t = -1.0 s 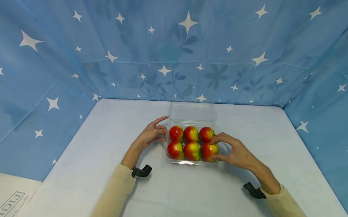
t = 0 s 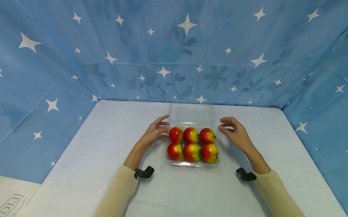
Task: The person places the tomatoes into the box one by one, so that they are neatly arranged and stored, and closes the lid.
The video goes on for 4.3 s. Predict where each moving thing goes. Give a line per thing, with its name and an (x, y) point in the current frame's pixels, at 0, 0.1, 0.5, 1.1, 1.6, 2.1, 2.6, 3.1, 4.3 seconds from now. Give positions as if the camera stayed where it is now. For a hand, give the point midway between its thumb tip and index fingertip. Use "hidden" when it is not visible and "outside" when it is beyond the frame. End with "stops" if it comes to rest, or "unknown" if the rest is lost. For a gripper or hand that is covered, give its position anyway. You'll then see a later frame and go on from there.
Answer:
clear plastic clamshell box: (192, 136) (192, 136) (192, 136) (192, 135) (192, 131) stops
left hand: (171, 122) (172, 121) (170, 120) (170, 118) (170, 117) (169, 117) (169, 112) (169, 107) (168, 106)
right hand: (223, 124) (222, 122) (219, 120) (220, 118) (222, 114) (224, 113) (224, 112) (224, 112) (228, 105)

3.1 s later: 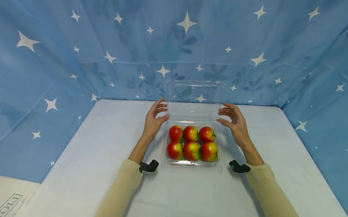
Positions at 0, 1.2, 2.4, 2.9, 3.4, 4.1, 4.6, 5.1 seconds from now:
left hand: (169, 106) (168, 105) (169, 113) (170, 118) (171, 125) (170, 126) stops
right hand: (224, 111) (227, 104) (228, 121) (225, 122) (220, 129) (221, 128) (222, 131) (222, 132)

